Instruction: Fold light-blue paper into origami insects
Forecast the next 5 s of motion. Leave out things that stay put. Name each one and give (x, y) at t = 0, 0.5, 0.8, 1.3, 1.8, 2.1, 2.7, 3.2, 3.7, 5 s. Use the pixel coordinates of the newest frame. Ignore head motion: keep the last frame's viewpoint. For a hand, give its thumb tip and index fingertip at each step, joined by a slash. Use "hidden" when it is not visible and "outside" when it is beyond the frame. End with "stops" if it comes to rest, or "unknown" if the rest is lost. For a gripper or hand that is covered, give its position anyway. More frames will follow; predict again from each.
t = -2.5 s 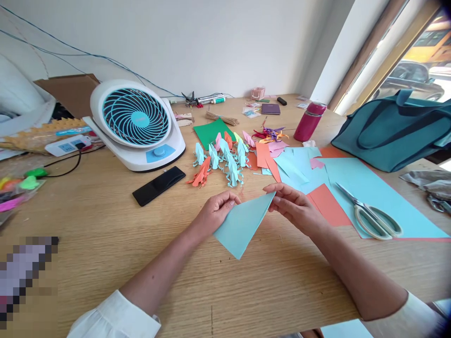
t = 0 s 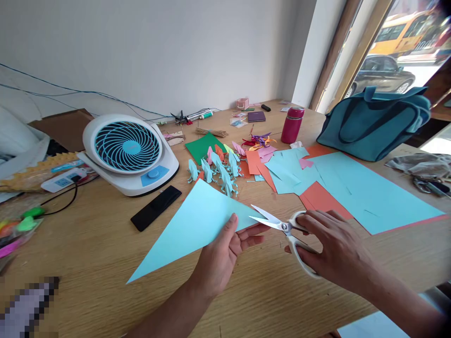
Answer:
folded light-blue paper triangle: (197, 225) (194, 229) (193, 228) (191, 230) (190, 230) (190, 230) (189, 232) (189, 236) (188, 236) (186, 244)
white-handled scissors: (292, 235) (294, 238) (296, 239) (297, 240) stops
left hand: (241, 213)/(255, 214) (243, 215)/(258, 219) (244, 215)/(260, 222) (243, 216)/(259, 221) (242, 217)/(260, 223) (241, 215)/(261, 223) (240, 216)/(259, 221) (244, 217)/(263, 223) (239, 218)/(262, 221) (237, 225)/(259, 212)
right hand: (292, 241)/(295, 229) (294, 245)/(299, 236) (296, 245)/(301, 236) (296, 248)/(303, 238) (297, 248)/(306, 240) (298, 248)/(307, 241) (301, 248)/(305, 240) (299, 246)/(305, 238) (300, 248)/(308, 240) (303, 244)/(310, 240)

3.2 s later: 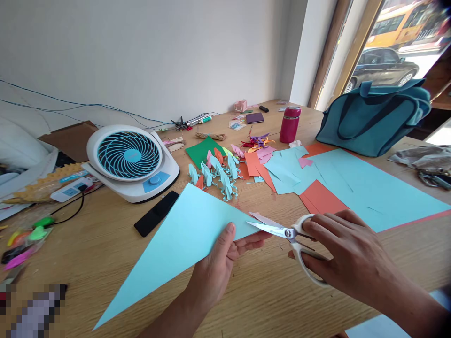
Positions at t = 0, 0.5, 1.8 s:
left hand: (239, 220)/(258, 225) (234, 221)/(257, 223) (232, 228)/(255, 214)

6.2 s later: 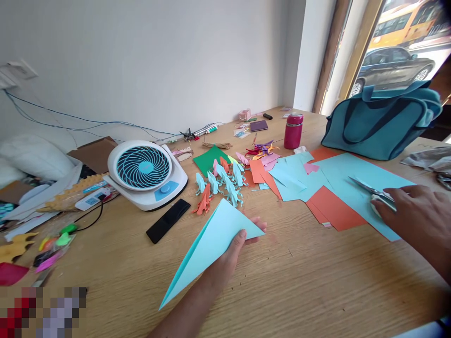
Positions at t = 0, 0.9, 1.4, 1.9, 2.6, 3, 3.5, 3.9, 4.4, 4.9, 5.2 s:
folded light-blue paper triangle: (216, 239) (238, 263) (238, 264) (248, 255) (255, 235) (254, 236) (254, 225) (260, 237) (257, 240) stops
left hand: (246, 229)/(257, 219) (227, 229)/(239, 216) (238, 237)/(246, 232) (248, 251)/(256, 244) (251, 249)/(252, 253) (247, 245)/(251, 253) (232, 229)/(234, 218) (234, 228)/(232, 222) (230, 223)/(229, 226) (224, 219)/(223, 228) (224, 219)/(222, 228)
right hand: (370, 198)/(378, 194) (259, 261)/(252, 261) (259, 270)/(261, 272) (261, 265)/(260, 272) (261, 250)/(259, 249) (263, 247)/(260, 251) (271, 221)/(272, 229) (268, 218)/(270, 225) (269, 217)/(272, 224) (272, 215)/(274, 232) (266, 220)/(268, 228)

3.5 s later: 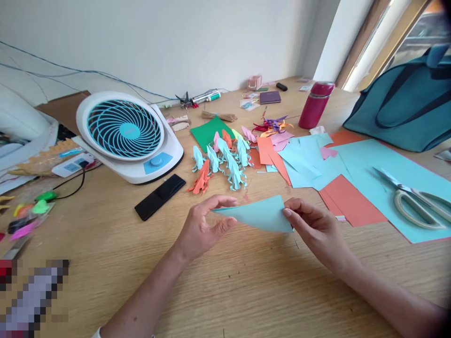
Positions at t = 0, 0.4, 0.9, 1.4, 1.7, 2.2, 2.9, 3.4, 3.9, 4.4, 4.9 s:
folded light-blue paper triangle: (262, 214) (268, 228) (264, 231) (263, 234) (261, 232) (263, 225) (253, 213) (245, 221) (255, 228) (251, 230) (244, 234)
left hand: (236, 216)/(237, 203) (237, 215)/(234, 207) (234, 209)/(231, 212) (226, 203)/(223, 214) (225, 203)/(222, 213) (247, 220)/(239, 222) (239, 212)/(233, 210) (223, 206)/(235, 211) (229, 209)/(239, 214) (219, 206)/(235, 208) (217, 223)/(232, 210)
right hand: (284, 211)/(283, 220) (281, 207)/(280, 215) (281, 206)/(282, 213) (285, 204)/(283, 222) (279, 211)/(277, 218) (282, 205)/(283, 218) (282, 226)/(272, 228) (277, 232)/(270, 234) (280, 253)/(265, 233) (274, 238)/(266, 231) (273, 234)/(255, 224)

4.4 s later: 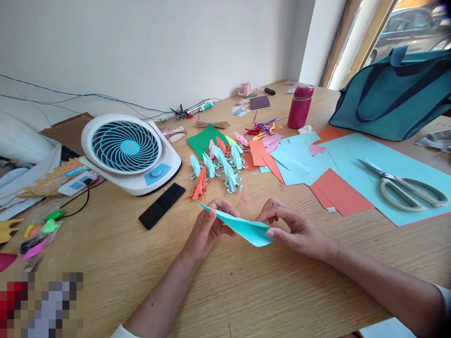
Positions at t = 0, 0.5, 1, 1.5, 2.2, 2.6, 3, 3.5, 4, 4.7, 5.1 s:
folded light-blue paper triangle: (245, 228) (241, 232) (241, 246) (245, 253) (245, 248) (247, 248) (248, 246) (247, 248) (245, 247) (251, 253) (248, 254)
left hand: (215, 209)/(230, 210) (214, 224)/(228, 212) (216, 224)/(220, 215) (262, 274)/(258, 243) (251, 257)/(258, 253) (256, 254)/(253, 259) (258, 253)/(252, 252) (253, 253)/(257, 250) (254, 253)/(258, 253) (252, 248)/(252, 254) (250, 254)/(249, 259)
right hand: (266, 233)/(259, 228) (269, 230)/(250, 222) (267, 238)/(252, 231) (266, 238)/(255, 236) (273, 239)/(270, 244) (277, 237)/(273, 240) (279, 235)/(277, 238) (281, 240)/(279, 241) (283, 242)/(282, 240) (284, 240)/(283, 238) (283, 242)/(285, 245)

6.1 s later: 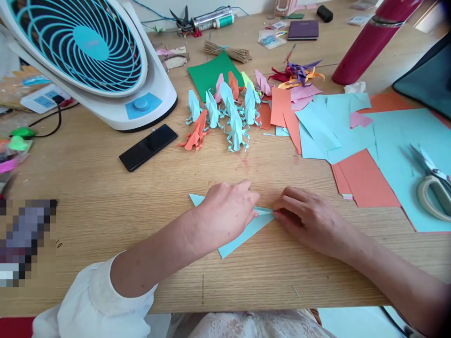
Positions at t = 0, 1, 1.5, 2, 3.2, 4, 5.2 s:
folded light-blue paper triangle: (231, 222) (228, 222) (233, 209) (227, 209) (239, 210) (235, 212) (222, 213)
left hand: (253, 210)/(246, 209) (251, 215)/(251, 219) (254, 209)/(255, 215) (265, 214)/(270, 210) (266, 208)/(297, 198) (270, 206)/(280, 207) (263, 213)/(260, 216)
right hand: (279, 210)/(279, 216) (280, 213)/(271, 207) (278, 210)/(279, 212) (281, 209)/(279, 210) (289, 200)/(286, 192) (286, 203)/(284, 202) (285, 210)/(282, 212)

